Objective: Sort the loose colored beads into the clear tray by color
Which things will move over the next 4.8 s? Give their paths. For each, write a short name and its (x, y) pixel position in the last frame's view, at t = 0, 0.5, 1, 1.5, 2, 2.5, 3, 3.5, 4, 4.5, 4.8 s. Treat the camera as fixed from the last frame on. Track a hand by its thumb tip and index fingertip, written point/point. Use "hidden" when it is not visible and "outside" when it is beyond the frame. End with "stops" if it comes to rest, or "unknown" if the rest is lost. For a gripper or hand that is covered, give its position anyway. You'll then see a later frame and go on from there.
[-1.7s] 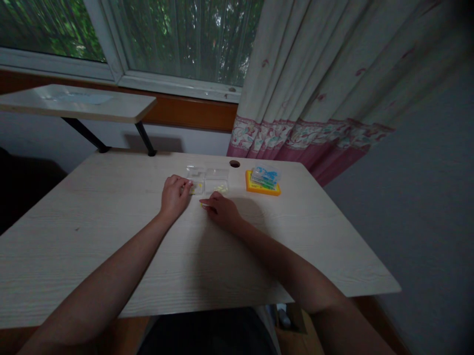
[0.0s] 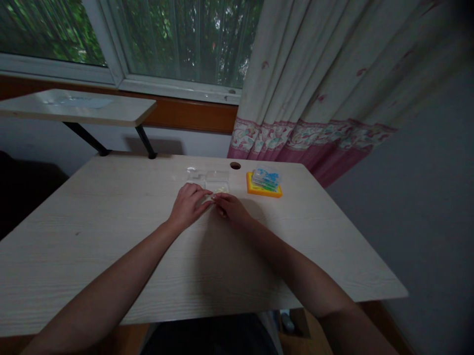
left hand: (212, 202)/(212, 194) (208, 198)/(210, 195) (193, 187)/(193, 187) (189, 186)/(191, 186) (199, 192)/(202, 190) (209, 200)/(213, 195) (208, 199)/(211, 196) (194, 187)/(192, 188) (191, 187)/(192, 186) (202, 194)/(207, 189) (210, 200)/(211, 192)
right hand: (214, 196)/(213, 201) (215, 196)/(215, 204) (207, 210)/(202, 206) (207, 209)/(203, 210) (212, 201)/(209, 203) (214, 198)/(212, 203) (212, 198)/(210, 202) (204, 211)/(201, 210) (210, 202)/(208, 204) (213, 197)/(214, 202) (212, 195)/(212, 201)

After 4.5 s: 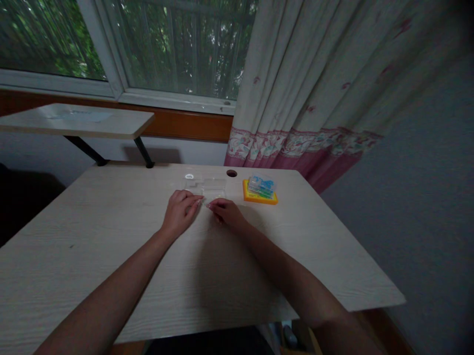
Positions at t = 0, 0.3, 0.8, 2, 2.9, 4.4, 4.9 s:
small clear hinged box: (193, 187) (193, 187) (193, 187) (193, 187) (190, 197) (188, 202) (191, 202)
clear hinged box with pale beads: (214, 190) (214, 190) (214, 190) (214, 190) (214, 190) (214, 195) (214, 202)
left hand: (198, 202)/(203, 197) (206, 208)/(207, 201) (204, 208)/(206, 206) (180, 191)/(179, 179) (190, 204)/(190, 183) (188, 201)/(192, 194) (188, 201)/(193, 195)
right hand: (209, 205)/(210, 210) (208, 204)/(208, 209) (209, 205)/(207, 213) (212, 203)/(207, 207) (215, 200)/(210, 205) (222, 183)/(217, 178) (227, 211)/(218, 204)

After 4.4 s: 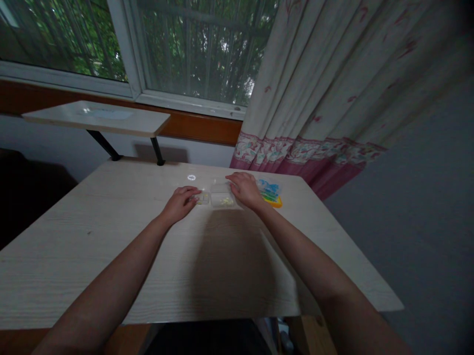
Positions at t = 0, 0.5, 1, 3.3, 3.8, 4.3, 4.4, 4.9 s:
small clear hinged box: (201, 198) (203, 198) (205, 197) hidden (286, 180) stops
clear hinged box with pale beads: (222, 194) (221, 201) (221, 199) hidden (285, 184) stops
clear box of blue beads: (269, 188) (269, 188) (269, 188) hidden (283, 191) stops
clear box of green beads: (269, 196) (269, 196) (269, 196) hidden (282, 197) stops
right hand: (231, 184)/(226, 178) (234, 211)/(226, 204) (230, 211)/(224, 205) unknown

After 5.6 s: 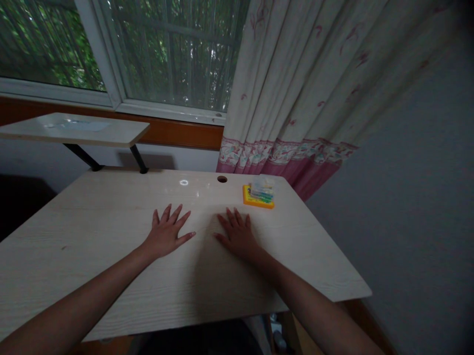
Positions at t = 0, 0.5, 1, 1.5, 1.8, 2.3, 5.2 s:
small clear hinged box: (264, 181) (264, 181) (264, 181) (264, 181) (264, 181) (264, 181) (210, 200)
clear hinged box with pale beads: (262, 186) (262, 186) (262, 186) (262, 186) (262, 186) (262, 186) (209, 205)
clear box of blue beads: (261, 192) (261, 192) (261, 192) (261, 192) (261, 192) (261, 192) (209, 211)
clear box of green beads: (261, 197) (261, 197) (261, 197) (261, 197) (261, 197) (261, 197) (209, 218)
flat yellow-orange case: (258, 200) (258, 200) (258, 200) (258, 200) (258, 200) (258, 200) (206, 221)

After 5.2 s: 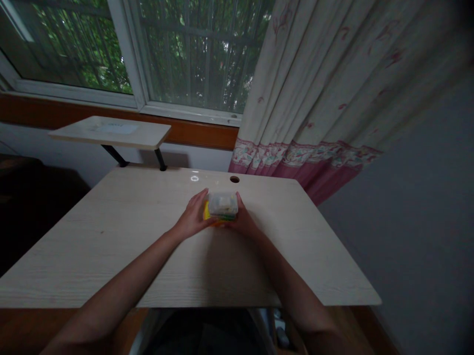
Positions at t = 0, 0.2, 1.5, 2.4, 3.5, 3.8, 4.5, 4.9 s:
small clear hinged box: (224, 200) (225, 200) (163, 195) (167, 194) (166, 188) (156, 184) (155, 179) (157, 177)
clear hinged box with pale beads: (223, 205) (225, 205) (224, 204) (224, 204) (224, 204) (224, 204) (221, 205) (210, 209)
flat yellow-orange case: (220, 220) (223, 221) (214, 212) stops
left hand: (215, 220)/(208, 191) (220, 217)/(215, 190) (163, 193)/(168, 189) (162, 195)/(161, 183) (156, 190)/(154, 185) (147, 189)/(142, 192) (148, 180)/(142, 186) (194, 212)/(197, 198)
right hand: (224, 223)/(240, 190) (228, 216)/(236, 188) (170, 198)/(168, 193) (182, 195)/(180, 192) (179, 193)/(181, 184) (168, 198)/(164, 188) (223, 215)/(217, 196) (212, 221)/(209, 201)

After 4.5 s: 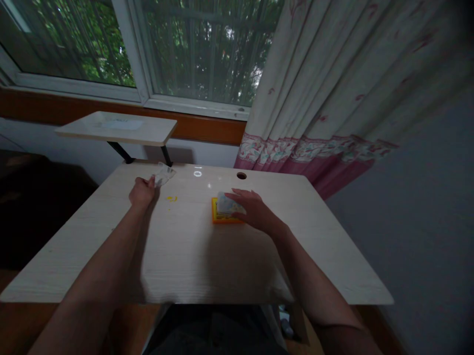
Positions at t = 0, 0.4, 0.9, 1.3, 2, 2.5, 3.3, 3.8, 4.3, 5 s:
clear hinged box with pale beads: (230, 202) (220, 207) (210, 219) (211, 223) (212, 224) (216, 226) (182, 201) (174, 195) (168, 191) (176, 193)
left hand: (155, 177)/(149, 183) (204, 211)/(206, 196) (214, 233)/(205, 212) (211, 241)/(205, 213) (211, 238)/(206, 214) (209, 240)/(213, 216) (158, 193)/(169, 182) unknown
right hand: (232, 212)/(227, 194) (223, 220)/(220, 200) (216, 233)/(210, 217) (219, 239)/(211, 225) (220, 239)/(211, 228) (235, 223)/(227, 213) (242, 215)/(233, 210) (251, 213)/(234, 212) stops

